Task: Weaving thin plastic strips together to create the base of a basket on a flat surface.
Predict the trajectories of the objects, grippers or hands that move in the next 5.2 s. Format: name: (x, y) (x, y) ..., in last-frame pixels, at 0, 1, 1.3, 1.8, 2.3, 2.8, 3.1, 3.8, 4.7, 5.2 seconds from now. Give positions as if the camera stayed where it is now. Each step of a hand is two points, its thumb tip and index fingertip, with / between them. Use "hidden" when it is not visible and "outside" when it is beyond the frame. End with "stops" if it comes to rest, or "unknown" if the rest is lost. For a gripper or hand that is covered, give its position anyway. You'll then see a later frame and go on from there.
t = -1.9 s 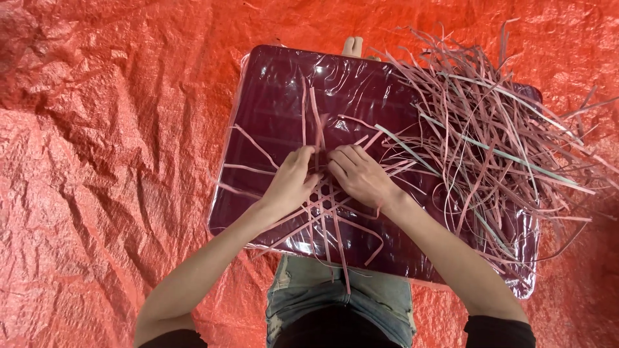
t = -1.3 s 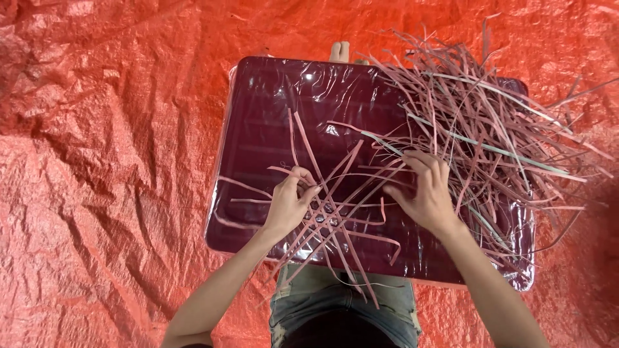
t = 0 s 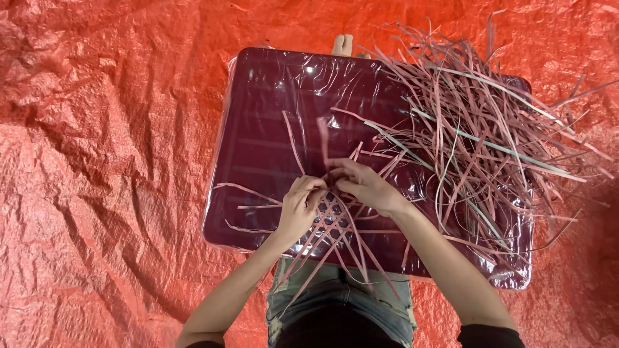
woven pink strip basket base: (329, 215) (334, 212) (335, 213) (337, 212) (339, 216) (342, 216) (337, 218) (331, 221) (329, 215) (335, 211)
left hand: (322, 188)/(326, 190) (332, 212)/(326, 189) (331, 211)/(328, 188) (335, 212)/(330, 192) (341, 216)/(336, 197) (341, 217)/(337, 198) (337, 215)/(339, 190) (336, 194)/(347, 190) (333, 186)/(337, 184) (323, 181)/(324, 178)
right hand: (336, 186)/(324, 162) (345, 196)/(351, 191) (347, 202)/(351, 198) (348, 203)/(355, 203) (354, 208)/(356, 204) (354, 208)/(357, 199) (347, 202)/(342, 195) (346, 198)/(340, 199) (342, 193)/(343, 183) (359, 185)/(355, 188)

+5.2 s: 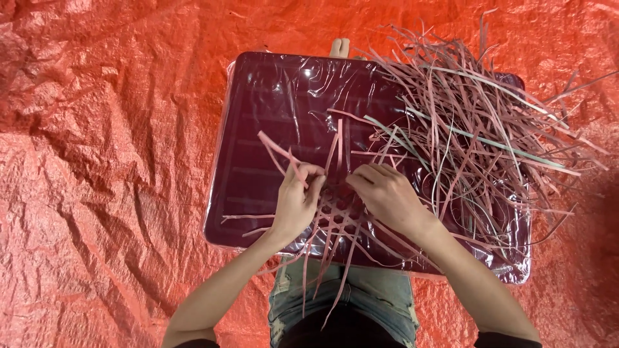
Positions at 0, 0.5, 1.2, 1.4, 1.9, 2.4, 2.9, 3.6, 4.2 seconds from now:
left hand: (321, 178)/(322, 175) (311, 172)/(311, 170) (321, 200)/(314, 175) (323, 196)/(314, 177) (322, 195)/(324, 186) (319, 197)/(338, 187) (325, 187)/(331, 186) (338, 190)/(340, 177) (342, 176)/(340, 171)
right hand: (357, 181)/(352, 184) (344, 165)/(340, 168) (322, 174)/(329, 176) (322, 172)/(326, 175) (348, 223)/(340, 218) (354, 189)/(349, 169) (341, 187)/(338, 178) (374, 177)/(381, 171) (355, 183)/(349, 177)

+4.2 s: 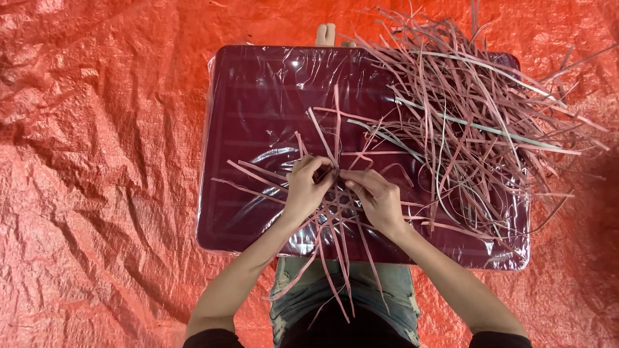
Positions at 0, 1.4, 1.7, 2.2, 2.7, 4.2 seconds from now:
left hand: (334, 173)/(332, 168) (324, 176)/(319, 173) (318, 177)/(312, 176) (315, 179)/(310, 175) (314, 178)/(308, 174) (317, 180)/(327, 157)
right hand: (347, 181)/(340, 176) (337, 183)/(336, 173) (336, 183)/(335, 174) (337, 183)/(336, 177) (339, 183)/(334, 177) (332, 185)/(333, 181)

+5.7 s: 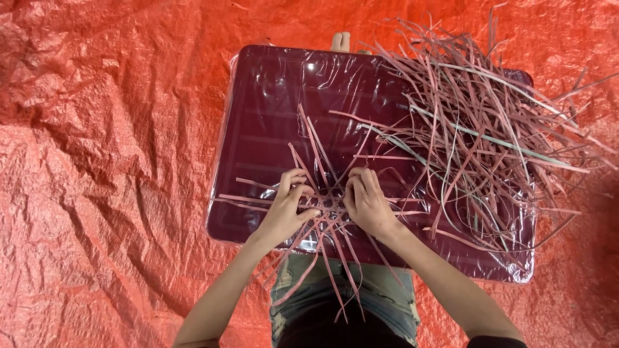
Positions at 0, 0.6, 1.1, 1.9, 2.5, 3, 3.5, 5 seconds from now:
woven pink strip basket base: (331, 206) (333, 207) (337, 200) (343, 202) (340, 209) (339, 211) (340, 210) (340, 216)
left hand: (319, 214)/(311, 196) (317, 210)/(322, 187) (333, 211)/(324, 185) (339, 212)/(330, 184) (334, 212)/(346, 195) (330, 190)/(338, 185) (330, 190)/(336, 188) (334, 203)/(341, 197)
right hand: (348, 190)/(349, 192) (350, 190)/(349, 191) (345, 170)/(343, 173) (359, 175)/(354, 179) (357, 185)/(353, 185) (358, 178)/(355, 171) (341, 234)/(354, 192) (345, 224)/(352, 207)

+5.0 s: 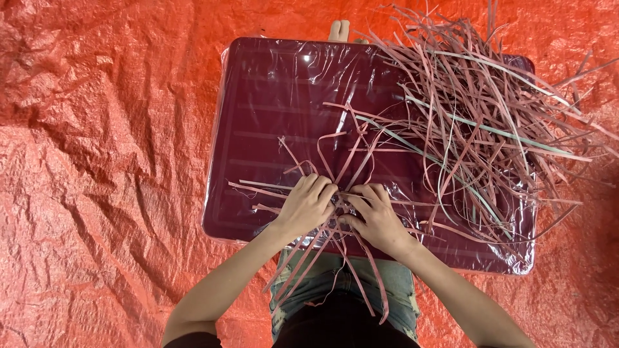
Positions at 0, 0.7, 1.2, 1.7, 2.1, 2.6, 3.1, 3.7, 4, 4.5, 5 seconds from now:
woven pink strip basket base: (334, 211) (332, 212) (325, 217) (322, 216) (325, 214) stops
left hand: (328, 197)/(335, 191) (316, 194)/(330, 183) (316, 194)/(324, 188) (314, 190)/(322, 181) (329, 183)/(326, 183) (328, 183)/(326, 182) (327, 183)/(326, 181) (326, 188)/(325, 181) (324, 196)/(323, 184) (330, 207)/(329, 191) (338, 184)/(330, 183)
right hand: (339, 218)/(346, 201) (337, 220)/(344, 198) (331, 184)/(323, 166) (328, 197)/(322, 186) (346, 182)/(344, 181) (350, 193)/(343, 189) (337, 191)/(337, 185) (342, 188)/(340, 189) (343, 187)/(336, 187) (354, 197)/(342, 193) (362, 203)/(346, 190)

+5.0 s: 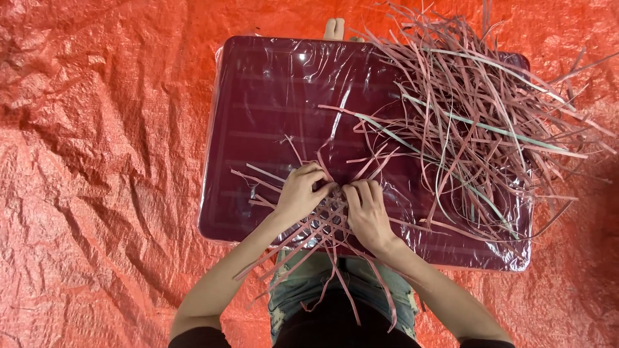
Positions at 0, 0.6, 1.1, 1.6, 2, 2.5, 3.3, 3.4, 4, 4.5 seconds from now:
woven pink strip basket base: (327, 214) (327, 216) (327, 215) (329, 218) (331, 217) (330, 199) (332, 198) stops
left hand: (337, 185)/(329, 183) (333, 185)/(326, 187) (347, 247)/(327, 187) (331, 258)/(328, 196) (334, 252)/(332, 195) (345, 229)/(319, 177) (348, 225)/(325, 180) (348, 226)/(326, 180) (324, 180)/(331, 174) (320, 179)/(330, 174)
right hand: (361, 203)/(345, 190) (358, 200)/(346, 194) (351, 198)/(350, 194) (350, 199)/(351, 196) (354, 199)/(352, 195) (339, 172)/(339, 172) (342, 174)/(344, 173) (342, 175)/(344, 175) (344, 178)/(343, 174) (346, 182)/(344, 175)

